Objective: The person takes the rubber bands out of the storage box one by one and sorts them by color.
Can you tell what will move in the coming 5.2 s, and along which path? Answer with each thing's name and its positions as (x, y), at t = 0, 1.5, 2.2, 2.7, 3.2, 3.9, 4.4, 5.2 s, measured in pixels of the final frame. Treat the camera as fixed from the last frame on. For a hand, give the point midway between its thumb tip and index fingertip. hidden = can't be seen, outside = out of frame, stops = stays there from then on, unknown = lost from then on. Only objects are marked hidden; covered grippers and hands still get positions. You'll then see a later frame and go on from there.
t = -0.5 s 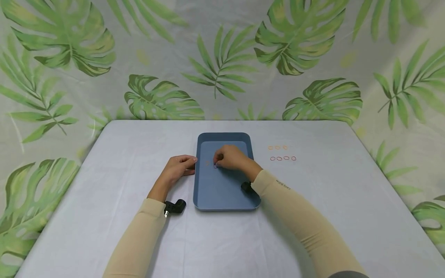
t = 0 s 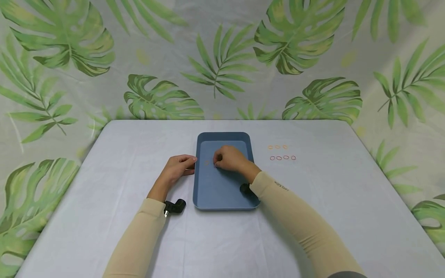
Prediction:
red rubber band: (216, 165) (239, 151) (280, 150) (309, 152) (313, 156) (301, 157) stops
right hand: (218, 164) (241, 150) (283, 148) (311, 151) (314, 155) (303, 155) stops

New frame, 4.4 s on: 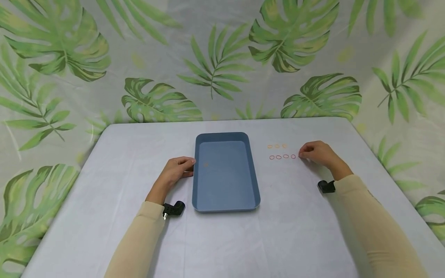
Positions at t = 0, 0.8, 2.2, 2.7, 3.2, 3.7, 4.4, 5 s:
right hand: (301, 155) (301, 155) (257, 139) (230, 142) (213, 151) (210, 159) (209, 162) (209, 163)

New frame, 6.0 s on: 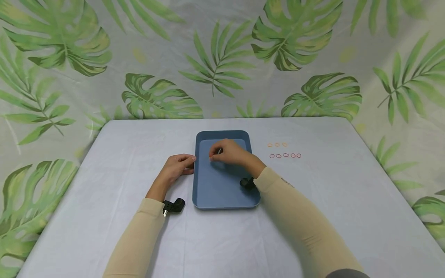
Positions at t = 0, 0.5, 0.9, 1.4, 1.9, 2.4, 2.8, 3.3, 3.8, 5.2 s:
orange rubber band: (211, 160) (216, 160) (228, 157) (257, 150) (286, 138) (296, 140) (293, 143) stops
right hand: (213, 158) (219, 159) (231, 156) (260, 149) (288, 137) (298, 137) (296, 143) (294, 144) (294, 144) (292, 140)

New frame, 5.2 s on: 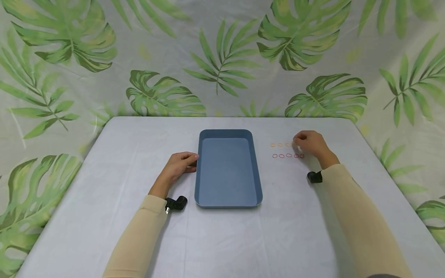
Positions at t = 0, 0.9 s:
right hand: (296, 140) (283, 156)

